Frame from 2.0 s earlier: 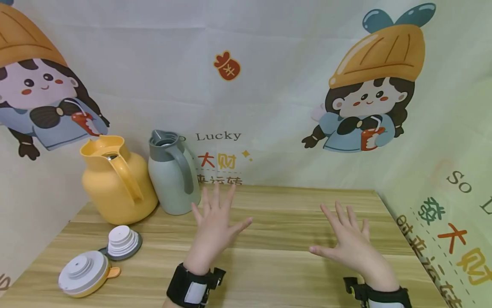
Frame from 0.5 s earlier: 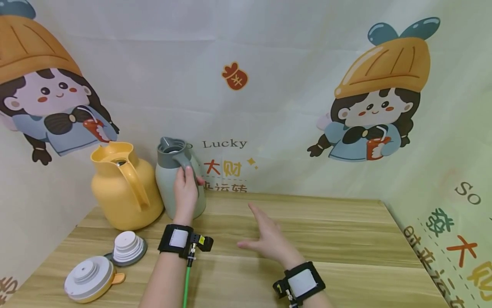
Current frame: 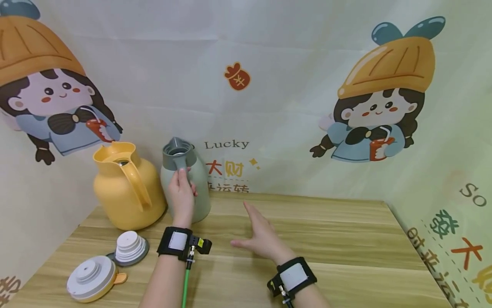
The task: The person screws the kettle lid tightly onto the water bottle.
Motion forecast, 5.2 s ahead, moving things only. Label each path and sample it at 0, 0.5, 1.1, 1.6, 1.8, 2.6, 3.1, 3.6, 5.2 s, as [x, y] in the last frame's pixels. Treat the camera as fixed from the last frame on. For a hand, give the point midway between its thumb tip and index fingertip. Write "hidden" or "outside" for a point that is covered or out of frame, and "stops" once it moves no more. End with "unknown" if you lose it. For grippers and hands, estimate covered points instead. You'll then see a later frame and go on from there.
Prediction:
green thermos kettle: [184, 181] [187, 184] [192, 191] [206, 194] [210, 194] [230, 195] [249, 202] [266, 218] [278, 247]
left hand: [186, 168] [180, 176] [179, 181] [187, 184] [190, 185] [212, 192] [239, 206] [261, 230] unknown
right hand: [232, 215] [225, 200] [218, 195] [220, 198] [221, 199] [236, 204] [253, 216] [270, 233] [281, 256]

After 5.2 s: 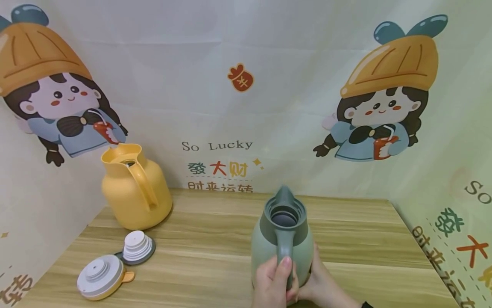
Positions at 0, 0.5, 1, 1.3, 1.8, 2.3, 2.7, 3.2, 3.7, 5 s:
gray-green lid with white stopper: [137, 247] [137, 247] [137, 247] [137, 247] [137, 247] [137, 247] [137, 247] [137, 247] [142, 248] [156, 247]
right hand: [285, 254] [284, 257] [284, 258] [283, 258] [292, 256] [294, 256] [275, 257] [266, 249] stops

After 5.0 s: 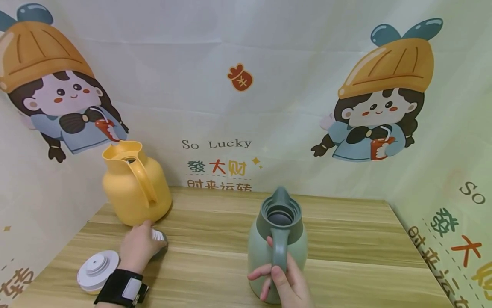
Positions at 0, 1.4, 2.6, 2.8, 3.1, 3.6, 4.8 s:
gray-green lid with white stopper: [155, 241] [218, 222] [226, 195] [231, 187] [238, 181] [257, 178] [283, 201]
left hand: [160, 228] [211, 202] [216, 186] [221, 182] [227, 177] [247, 178] [274, 205]

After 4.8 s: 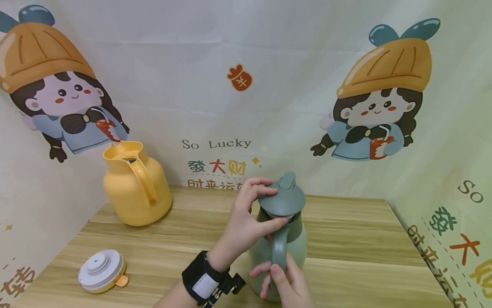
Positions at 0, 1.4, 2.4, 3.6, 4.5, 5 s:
gray-green lid with white stopper: [281, 198] [282, 205] [281, 205] [287, 205] [287, 207] [285, 209]
left hand: [273, 203] [273, 210] [271, 205] [293, 196] [293, 204] [293, 205]
right hand: [264, 242] [261, 249] [264, 244] [262, 252] [264, 245] [264, 246]

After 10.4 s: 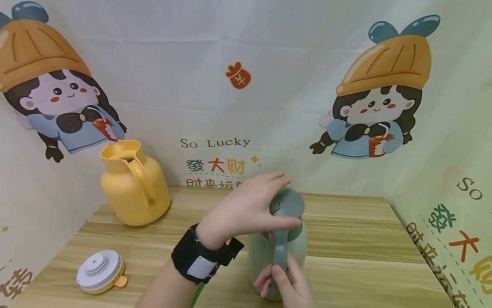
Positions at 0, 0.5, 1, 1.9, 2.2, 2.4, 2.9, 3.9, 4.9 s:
left hand: [287, 195] [290, 196] [288, 200] [290, 201] [290, 202] [289, 203] [289, 205] [288, 200] [292, 205]
right hand: [265, 242] [263, 253] [263, 250] [265, 243] [265, 242] [265, 241] [265, 243] [262, 253] [265, 243]

